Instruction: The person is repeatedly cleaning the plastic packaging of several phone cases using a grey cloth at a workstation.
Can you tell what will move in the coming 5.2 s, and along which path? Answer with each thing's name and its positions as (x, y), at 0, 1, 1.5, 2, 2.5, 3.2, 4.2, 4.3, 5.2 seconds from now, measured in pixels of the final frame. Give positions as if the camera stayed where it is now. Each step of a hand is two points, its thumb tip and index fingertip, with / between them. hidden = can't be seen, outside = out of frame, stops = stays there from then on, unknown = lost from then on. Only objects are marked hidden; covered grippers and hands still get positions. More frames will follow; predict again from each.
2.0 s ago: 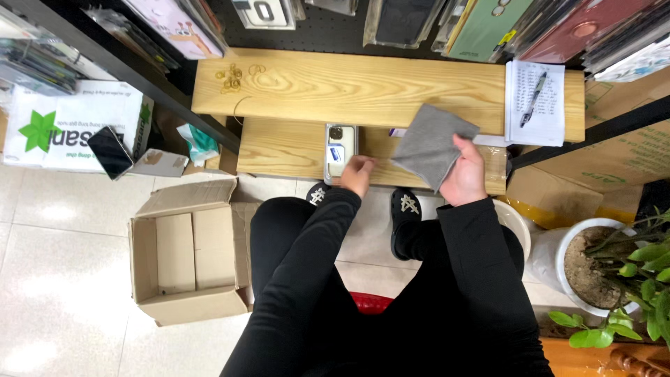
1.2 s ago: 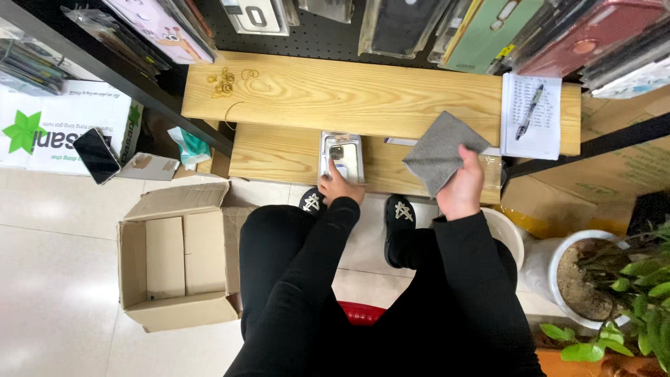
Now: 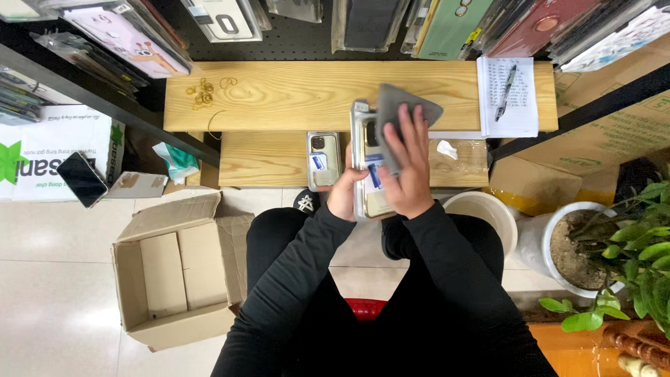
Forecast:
grey cleaning cloth: (403, 117) (359, 197) (378, 143) (336, 185) (418, 161) (442, 149) (411, 154) (419, 156) (404, 163)
clear phone case in plastic packaging: (375, 159) (303, 129) (370, 166) (302, 132) (372, 168) (371, 182) (371, 179) (370, 181) (370, 173)
left hand: (368, 177)/(364, 136) (276, 131)/(320, 112) (347, 153)/(380, 145) (276, 132)/(318, 117) (362, 168)/(358, 132) (351, 183)/(371, 161) (370, 196)/(380, 152) (374, 193)/(379, 148) (358, 186)/(370, 156)
right hand: (398, 155)/(398, 114) (374, 198)/(344, 175) (368, 187)/(359, 147) (337, 221)/(315, 195) (440, 173)/(412, 133) (485, 147)/(451, 134) (433, 140)/(417, 150) (448, 135)/(428, 145) (416, 133)/(408, 152)

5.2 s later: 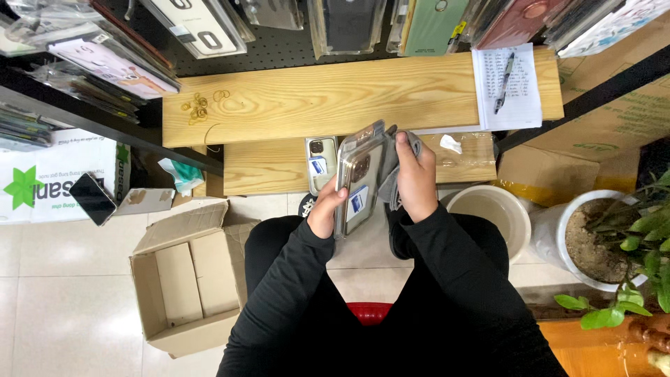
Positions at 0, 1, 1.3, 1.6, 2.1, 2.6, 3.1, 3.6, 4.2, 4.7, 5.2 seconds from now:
grey cleaning cloth: (395, 165) (379, 140) (348, 158) (325, 190) (378, 152) (334, 177) (326, 196) (363, 188) (352, 164) (410, 143) (396, 151)
clear phone case in plastic packaging: (360, 178) (352, 157) (336, 157) (299, 148) (326, 161) (324, 161) (309, 160) (293, 152) (347, 166) (367, 187) (367, 196)
left hand: (349, 192)/(361, 160) (355, 171)/(345, 129) (330, 159)/(334, 123) (298, 145)/(300, 125) (298, 146)/(328, 136) (293, 149)/(332, 135) (270, 149)/(316, 131) (255, 142)/(301, 119) (318, 150)/(342, 142) (359, 179)/(376, 154) (366, 196)/(379, 161)
right hand: (405, 134)/(399, 154) (391, 156)/(379, 122) (354, 181)/(343, 153) (327, 214)/(315, 193) (396, 149)/(396, 144) (327, 221)/(311, 188) (322, 237)/(301, 212) (379, 188)/(359, 186) (339, 206)/(323, 166) (439, 138)/(418, 129) (415, 146)/(384, 129)

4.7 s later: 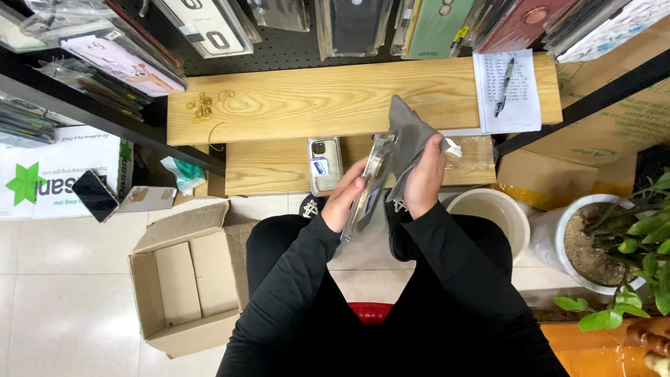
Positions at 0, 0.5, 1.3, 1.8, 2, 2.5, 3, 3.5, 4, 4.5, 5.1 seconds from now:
grey cleaning cloth: (410, 145) (397, 150) (410, 147) (377, 172) (364, 193) (387, 162) (373, 182) (365, 180) (353, 204) (357, 201) (387, 156)
clear phone case in plastic packaging: (368, 186) (368, 195) (368, 183) (330, 153) (306, 140) (319, 144) (318, 143) (299, 138) (284, 154) (279, 155) (343, 162)
left hand: (360, 178)/(377, 155) (368, 195)/(380, 160) (344, 173)/(363, 157) (299, 137)/(328, 134) (270, 132)/(295, 122) (278, 137)/(311, 121) (283, 133)/(311, 122) (271, 148)/(283, 110) (327, 170)/(292, 147) (334, 177)/(274, 148) (356, 153)/(322, 126)
right hand: (438, 139)/(418, 131) (416, 146)/(386, 129) (419, 135)/(401, 124) (377, 162)/(362, 159) (365, 176)/(352, 161) (412, 155)/(398, 145) (377, 162)/(363, 154) (375, 152)/(364, 155) (367, 173)/(347, 170) (371, 173)/(352, 170) (404, 166)/(389, 150)

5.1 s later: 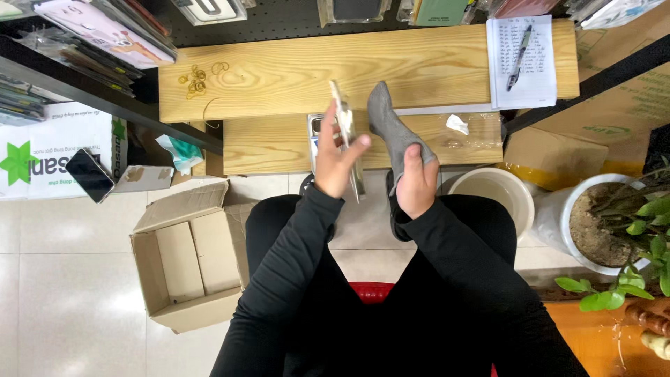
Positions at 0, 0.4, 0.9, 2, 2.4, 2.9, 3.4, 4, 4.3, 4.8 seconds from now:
grey cleaning cloth: (394, 134) (373, 125) (327, 184) (405, 144) (382, 128) (341, 166) (338, 175) (345, 174) (381, 169) (383, 147)
clear phone case in plastic packaging: (347, 140) (369, 171) (311, 128) (374, 173) (370, 168) (327, 138) (288, 127) (289, 130) (291, 129) (345, 151)
left hand: (361, 131)/(325, 101) (375, 146)/(372, 106) (308, 120)/(303, 99) (370, 208)/(386, 141) (349, 153)/(372, 143) (292, 129)/(345, 118) (243, 119)/(291, 90) (243, 123)/(294, 89) (244, 119)/(292, 85) (306, 130)/(345, 123)
right hand: (412, 145)/(396, 128) (380, 158)/(366, 125) (327, 227)/(312, 198) (436, 127)/(413, 132) (377, 184)/(358, 132) (323, 212)/(309, 178) (350, 201)/(326, 181) (348, 209)/(330, 187) (412, 157)/(395, 160) (390, 151)/(375, 121)

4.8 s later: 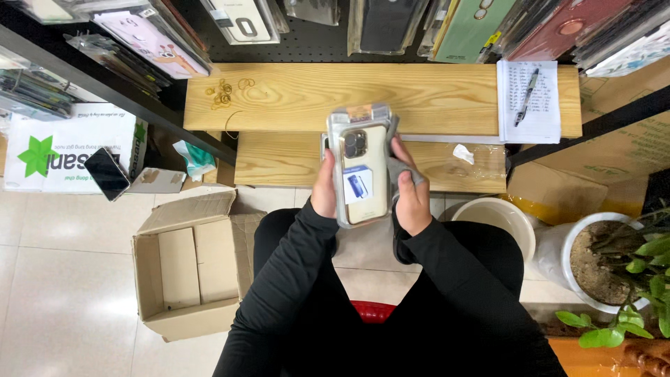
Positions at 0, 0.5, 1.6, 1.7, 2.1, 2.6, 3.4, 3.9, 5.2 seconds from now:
grey cleaning cloth: (399, 163) (430, 151) (418, 166) (417, 169) (391, 157) (347, 204) (364, 167) (346, 194) (354, 184)
clear phone case in plastic packaging: (361, 165) (383, 184) (381, 187) (381, 187) (373, 178) (327, 147) (356, 162) (310, 150) (338, 148)
left hand: (326, 143)/(363, 139) (362, 157)/(400, 167) (380, 164)/(391, 154) (385, 168)/(394, 155) (375, 151)/(386, 134) (312, 127)/(323, 121) (326, 133)/(361, 129) (274, 133)/(314, 113) (315, 142)/(342, 126)
right hand: (406, 168)/(392, 139) (448, 149)/(420, 128) (438, 151)/(407, 148) (440, 160)/(403, 151) (393, 179)/(379, 160) (346, 226)/(332, 214) (354, 206)/(340, 171) (338, 232)/(322, 206) (346, 216)/(336, 191)

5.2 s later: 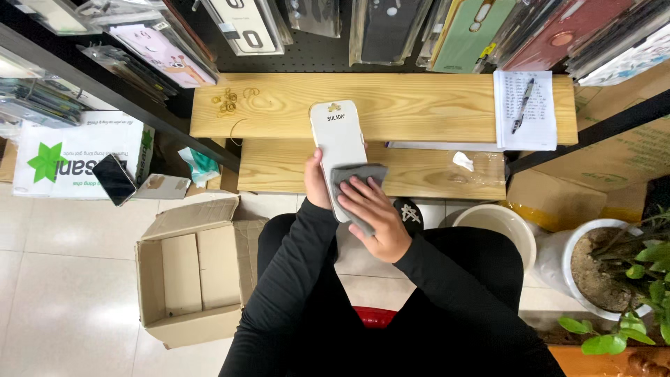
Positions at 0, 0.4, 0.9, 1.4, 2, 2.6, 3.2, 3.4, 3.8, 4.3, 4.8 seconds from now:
grey cleaning cloth: (358, 191) (373, 176) (400, 143) (369, 184) (382, 174) (401, 163) (363, 190) (349, 209) (383, 203) (390, 158) (403, 161)
clear phone case in plastic packaging: (342, 157) (364, 174) (390, 194) (361, 178) (368, 186) (391, 205) (356, 170) (331, 155) (314, 149) (376, 190) (391, 203)
left hand: (320, 151)/(346, 136) (335, 153)/(363, 142) (375, 174)/(384, 146) (330, 152)/(360, 142) (341, 160)/(366, 142) (375, 183)/(382, 152) (328, 145)/(362, 141) (296, 142)/(327, 128) (278, 138)/(307, 118) (357, 170)/(361, 141) (377, 177)/(383, 151)
right hand: (350, 221)/(340, 197) (367, 209)/(353, 184) (385, 176)/(385, 134) (352, 220)/(341, 184) (362, 211)/(353, 173) (386, 191)/(384, 151) (346, 226)/(334, 192) (338, 251)/(319, 220) (396, 204)/(376, 184) (386, 185)/(384, 144) (392, 192)/(382, 149)

